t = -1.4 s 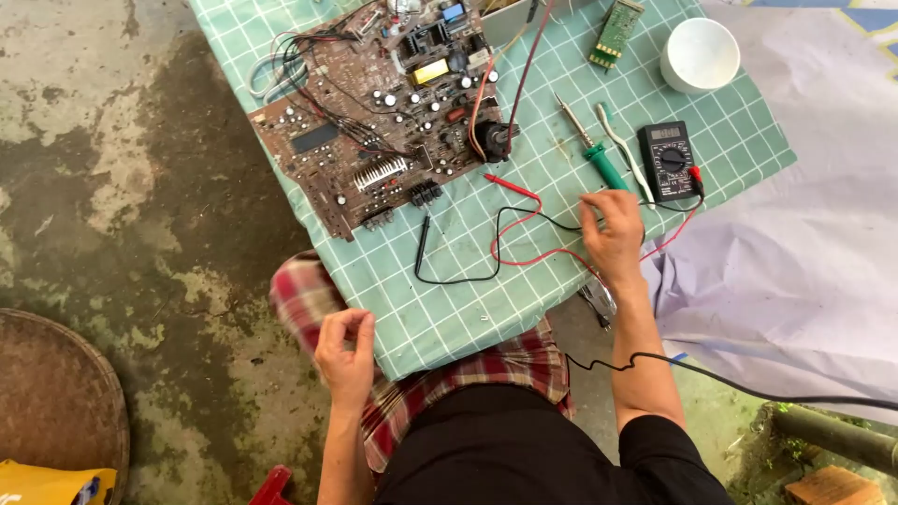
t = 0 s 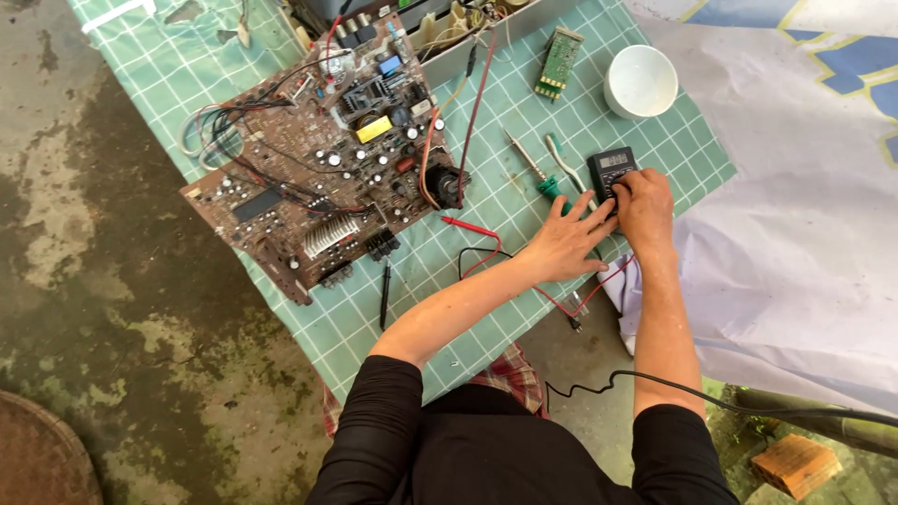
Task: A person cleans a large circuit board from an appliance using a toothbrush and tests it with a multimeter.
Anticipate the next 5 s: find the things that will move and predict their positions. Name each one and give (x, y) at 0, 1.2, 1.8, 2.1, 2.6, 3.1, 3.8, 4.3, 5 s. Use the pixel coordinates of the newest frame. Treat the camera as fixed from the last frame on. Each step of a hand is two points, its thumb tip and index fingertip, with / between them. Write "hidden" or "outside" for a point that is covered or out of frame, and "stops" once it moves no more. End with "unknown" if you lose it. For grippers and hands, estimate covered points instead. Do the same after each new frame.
green and white toothbrush: (571, 173) (571, 173) (571, 173) (571, 173) (571, 173) (597, 162) (463, 255) (423, 223) (424, 226)
black test probe: (384, 295) (384, 295) (437, 289) (493, 255) (502, 181) stops
red test probe: (469, 226) (469, 226) (469, 226) (472, 221) (502, 151) stops
green-handled soldering iron: (549, 188) (549, 188) (553, 191) (570, 192) (562, 193) stops
left hand: (606, 267)/(614, 218) (533, 313)/(547, 266) (461, 335)/(458, 292) (500, 291)/(502, 260) (515, 222)/(519, 208) outside (360, 340)/(356, 328) (351, 323)/(350, 315) (357, 312)/(357, 305)
right hand: (614, 186)/(620, 186) (615, 190)/(628, 185) (555, 209)/(570, 200) (568, 209)/(584, 201) (583, 204)/(589, 197) (598, 177)/(600, 176) (481, 279)/(477, 261) (441, 249)/(433, 235) (446, 254)/(433, 237)

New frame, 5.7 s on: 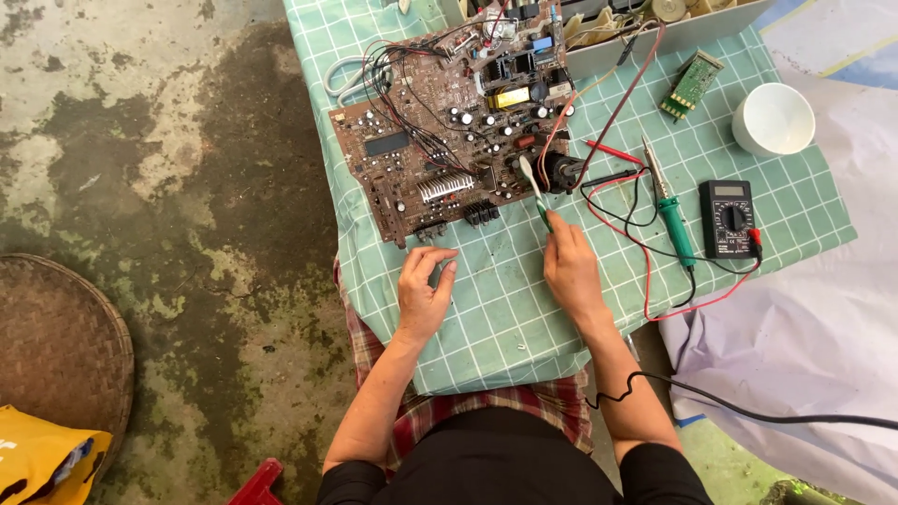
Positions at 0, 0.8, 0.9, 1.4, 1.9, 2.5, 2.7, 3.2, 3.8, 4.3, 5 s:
green and white toothbrush: (540, 203) (542, 211) (546, 224) (512, 240) (519, 213) (546, 221) (567, 233) (552, 221) (450, 240) (438, 266) (456, 262)
left hand: (451, 262)/(456, 254) (456, 262)/(461, 256) (467, 279)/(471, 275) (462, 477)/(499, 486) (483, 487)/(522, 490) (496, 473)/(548, 472) (486, 475)/(535, 460) (527, 462)/(572, 456) (386, 222)/(362, 192) stops
right hand: (551, 239)/(547, 215) (552, 247)/(547, 224) (556, 262)/(550, 239) (530, 264)/(522, 244) (545, 223)/(545, 211) (571, 233)/(575, 228) (592, 244)/(592, 244) (572, 240)/(577, 247) (474, 269)/(460, 257) (453, 303)/(440, 292) (469, 298)/(458, 289)

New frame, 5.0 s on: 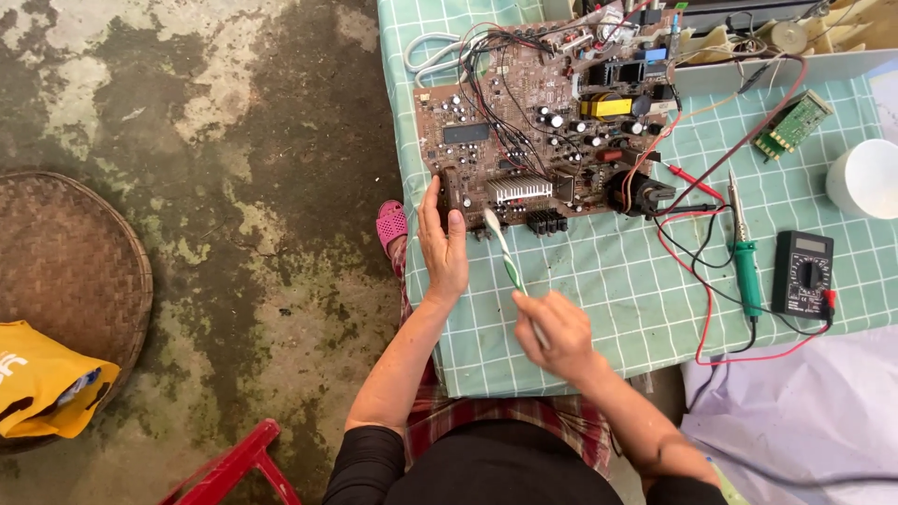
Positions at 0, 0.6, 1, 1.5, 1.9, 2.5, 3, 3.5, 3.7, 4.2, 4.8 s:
green and white toothbrush: (512, 269) (598, 243) (609, 234) (618, 243) (614, 223) (623, 235) (613, 234) (621, 249) (654, 286) (677, 225) (657, 273)
right hand: (520, 310)/(511, 299) (617, 259)/(610, 253) (631, 239)/(636, 234) (640, 253)/(645, 251) (628, 239)/(632, 237) (633, 254)/(633, 254) (619, 258)/(617, 254) (633, 272)/(629, 265) (673, 306)/(668, 299) (691, 241)/(687, 235) (671, 290)/(666, 286)

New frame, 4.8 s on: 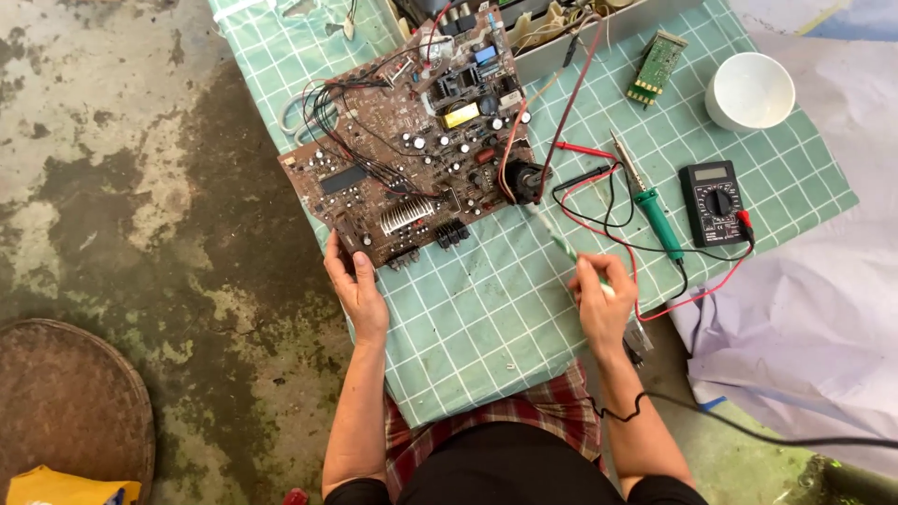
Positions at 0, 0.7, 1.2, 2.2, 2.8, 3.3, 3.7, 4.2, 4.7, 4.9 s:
green and white toothbrush: (565, 248) (489, 213) (502, 229) (514, 238) (484, 207) (457, 198) (466, 206) (491, 197) (497, 230) (522, 244)
right hand: (582, 261)/(578, 258) (502, 236)/(497, 232) (518, 245)/(513, 242) (528, 262)/(523, 259) (505, 221)/(502, 217) (480, 201)/(478, 199) (488, 213)/(484, 211) (515, 211)/(511, 213) (515, 239)/(511, 240) (543, 258)/(540, 258)

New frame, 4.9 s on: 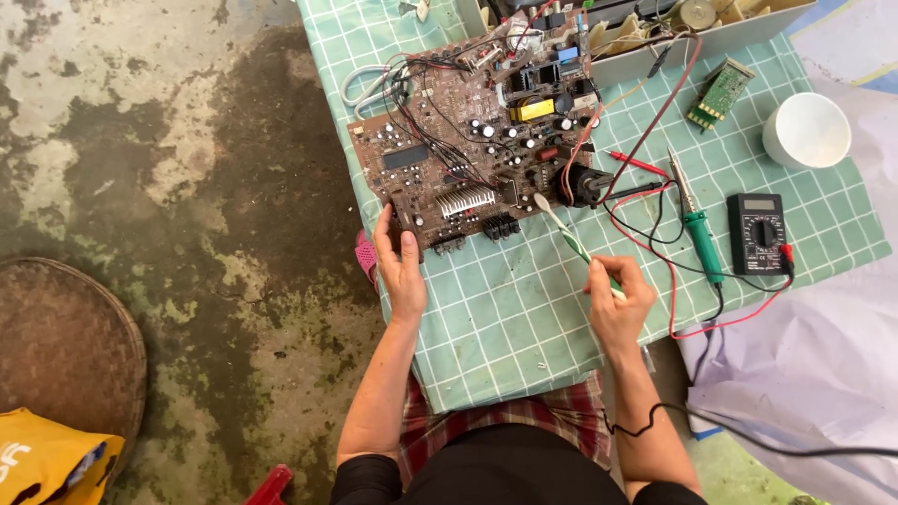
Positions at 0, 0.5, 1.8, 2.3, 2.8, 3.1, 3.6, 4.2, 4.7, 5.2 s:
green and white toothbrush: (575, 244) (577, 256) (457, 280) (457, 273) (484, 276) (477, 261) (495, 258) (495, 256) (504, 271) (453, 230)
right hand: (595, 260)/(592, 260) (593, 274)/(589, 273) (472, 310)/(456, 300) (471, 305)/(458, 294) (508, 308)/(492, 300) (489, 294)/(481, 279) (517, 291)/(507, 271) (520, 294)/(508, 278) (529, 309)/(517, 294) (477, 272)/(465, 254)

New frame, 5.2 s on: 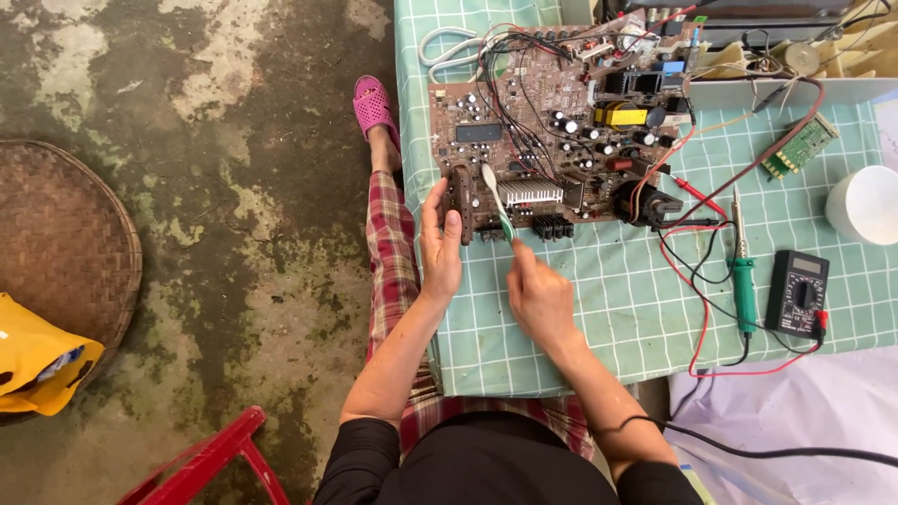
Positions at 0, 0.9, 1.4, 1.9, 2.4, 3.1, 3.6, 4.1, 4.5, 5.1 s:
green and white toothbrush: (505, 220) (513, 253) (508, 263) (511, 262) (554, 232) (589, 225) (614, 234) (632, 263) (660, 289) (697, 333)
left hand: (454, 215)/(444, 181) (450, 214)/(441, 180) (450, 214)/(441, 181) (452, 214)/(442, 181) (455, 215)/(442, 181) (455, 213)/(443, 181) (456, 214)/(442, 182) (470, 202)/(422, 169) (493, 192)/(426, 151) (477, 215)/(425, 179)
right hand: (519, 268)/(512, 247) (530, 294)/(522, 277) (525, 302)/(517, 285) (527, 309)/(518, 284) (573, 248)/(576, 231) (622, 230)/(619, 234) (652, 240)/(652, 243) (666, 274)/(665, 278) (702, 302)/(697, 307) (753, 354)/(744, 354)

